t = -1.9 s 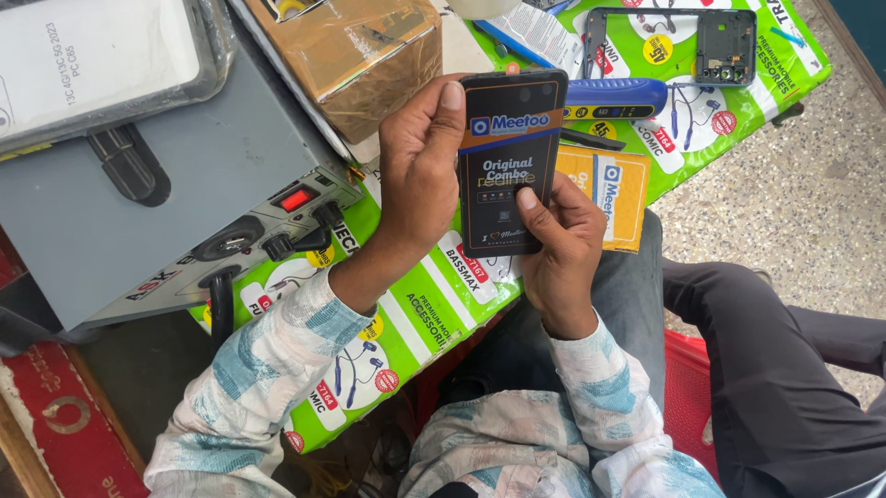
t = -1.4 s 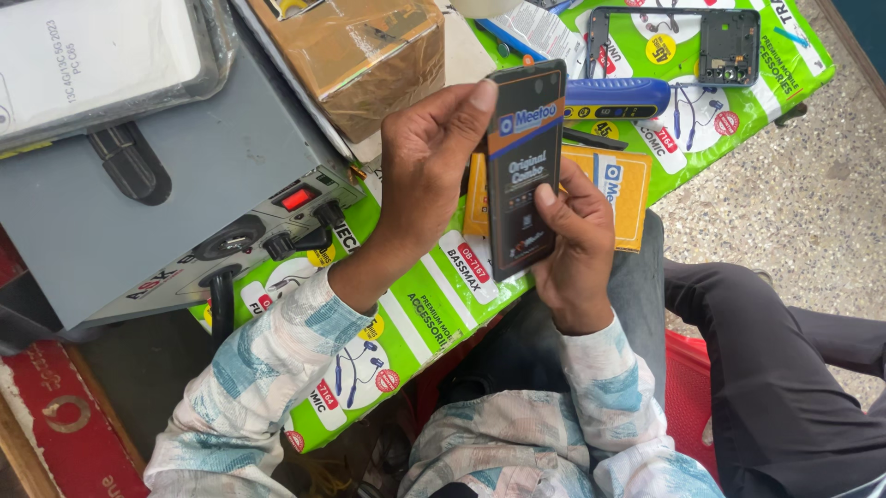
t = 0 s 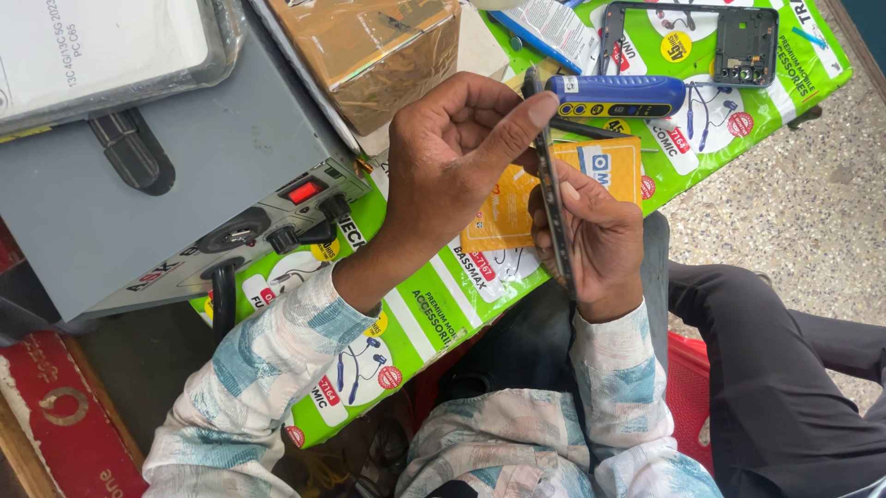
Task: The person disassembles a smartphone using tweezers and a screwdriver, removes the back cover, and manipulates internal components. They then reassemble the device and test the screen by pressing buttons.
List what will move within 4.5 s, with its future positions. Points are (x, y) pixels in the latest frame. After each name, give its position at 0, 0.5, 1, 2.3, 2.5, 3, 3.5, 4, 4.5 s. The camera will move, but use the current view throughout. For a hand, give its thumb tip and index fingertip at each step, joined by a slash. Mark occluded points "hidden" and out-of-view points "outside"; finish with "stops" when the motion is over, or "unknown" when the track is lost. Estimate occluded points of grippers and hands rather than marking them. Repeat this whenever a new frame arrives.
black smartphone with Meetoo screen film: (551, 187) (520, 159) stops
left hand: (534, 112)/(526, 115) (478, 71)/(519, 96) (486, 75)/(525, 100) (491, 79)/(529, 104) stops
right hand: (572, 185)/(531, 155) (527, 195)/(525, 155) stops

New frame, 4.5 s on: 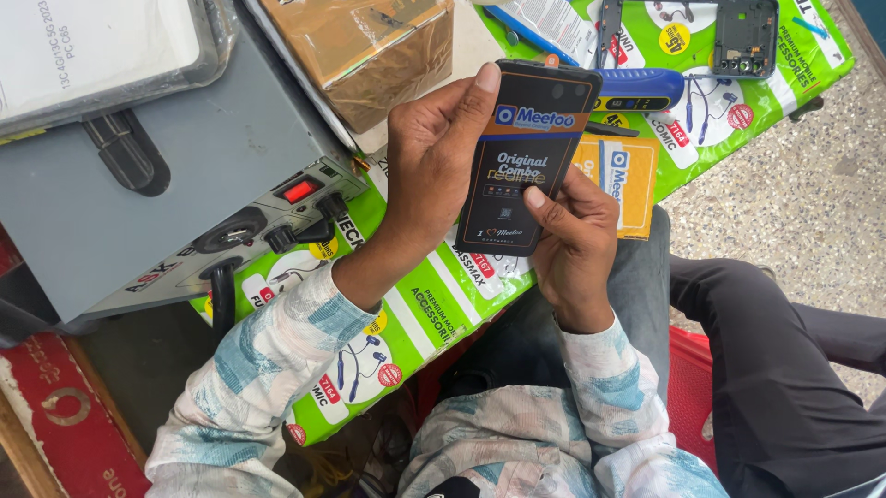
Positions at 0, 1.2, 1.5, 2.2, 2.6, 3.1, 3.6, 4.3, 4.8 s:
black smartphone with Meetoo screen film: (523, 158) (522, 157) (523, 158) (522, 158) (521, 159) (523, 159) (523, 158) (509, 154) (507, 150)
left hand: (489, 77)/(527, 99) (486, 76)/(528, 99) (487, 76)/(529, 100) (489, 75)/(527, 102) (488, 78)/(527, 101) (489, 76)/(527, 103) (489, 77)/(527, 102) (459, 70)/(503, 78) (444, 67)/(492, 75)

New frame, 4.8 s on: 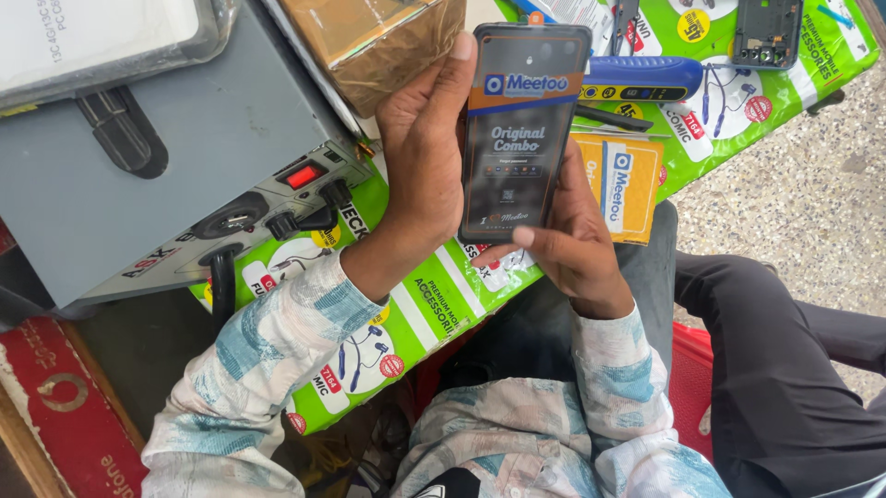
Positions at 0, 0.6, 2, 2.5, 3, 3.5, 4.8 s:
black smartphone with Meetoo screen film: (519, 137) (541, 151) (533, 148) (534, 152) (536, 149) (531, 147) (543, 155)
left hand: (458, 47)/(507, 58) (492, 77)/(537, 89) (480, 67)/(522, 74) (484, 69)/(527, 88) (483, 67)/(525, 86) (477, 63)/(519, 81) (495, 76)/(532, 81)
right hand: (523, 230)/(532, 120) (560, 187)/(521, 147) (533, 196)/(520, 161) (532, 198)/(519, 162) (546, 209)/(519, 155) (520, 248)/(527, 140) (547, 184)/(524, 159)

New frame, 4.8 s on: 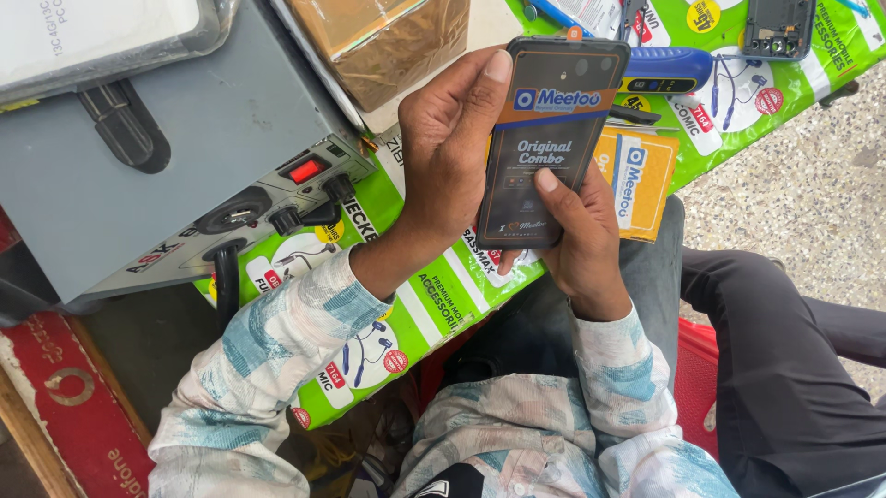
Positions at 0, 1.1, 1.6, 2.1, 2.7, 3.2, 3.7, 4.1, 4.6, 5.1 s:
right hand: (551, 177)/(528, 151) (547, 180)/(530, 148) (549, 180)/(528, 149) (563, 182)/(528, 150) (600, 155)/(514, 141) (602, 153)/(520, 136) (603, 155)/(517, 142) (603, 161)/(523, 142) (589, 176)/(523, 147) (533, 254)/(533, 135)

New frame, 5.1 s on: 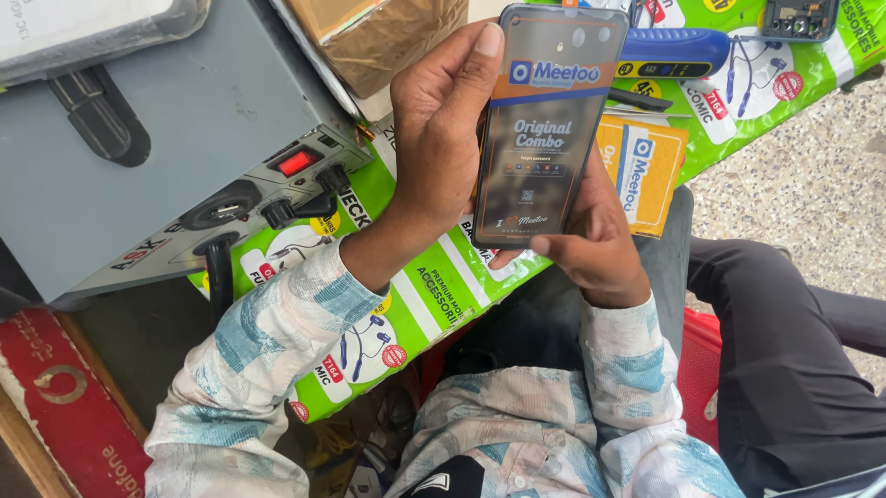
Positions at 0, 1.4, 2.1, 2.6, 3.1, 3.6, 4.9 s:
black smartphone with Meetoo screen film: (543, 130) (581, 123) (577, 126) (568, 127) (554, 128) (561, 98) (506, 129)
left hand: (489, 36)/(534, 58) (535, 163)/(564, 16) (527, 168)/(563, 13) (526, 169)/outside (563, 140)/outside (588, 174)/(554, 22) (563, 90)/outside
right hand: (535, 243)/(536, 115) (564, 170)/(581, 110) (535, 210)/(568, 121) (517, 218)/(557, 126) (522, 210)/(544, 126) (590, 217)/(561, 140) (516, 214)/(528, 159)

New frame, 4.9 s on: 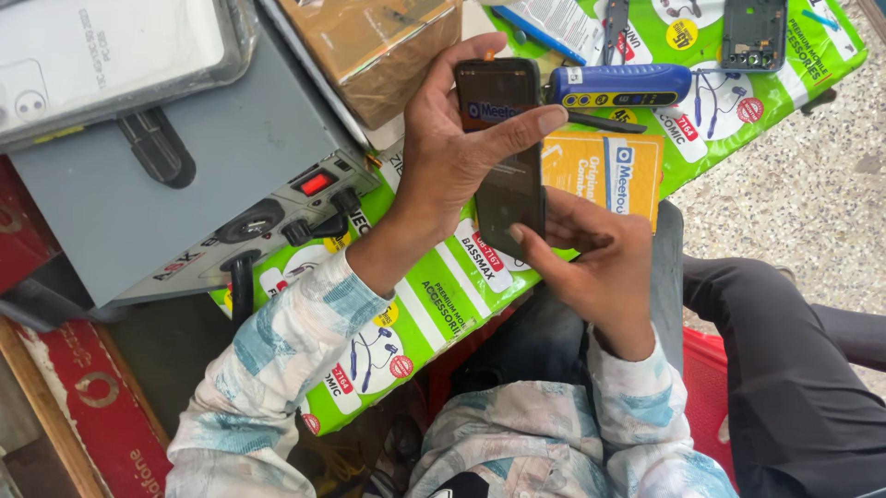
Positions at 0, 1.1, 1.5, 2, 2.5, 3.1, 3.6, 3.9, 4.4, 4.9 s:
black smartphone with Meetoo screen film: (504, 159) (524, 195) (519, 193) (519, 192) (519, 191) (523, 196) (532, 215) (530, 215) stops
left hand: (548, 124)/(507, 45) (567, 181)/(543, 138) (568, 193)/(541, 141) (568, 187)/(539, 143) (571, 179)/(543, 143) (575, 193)/(543, 153) (588, 227)/(567, 184) (588, 233)/(565, 190) stops
right hand: (517, 234)/(525, 185) (568, 221)/(565, 202) (563, 221)/(564, 206) (559, 220)/(562, 208) (560, 216)/(564, 202) (558, 231)/(561, 213) (569, 265)/(569, 247) (567, 269)/(563, 253) (561, 272)/(562, 252) (558, 270)/(558, 253)

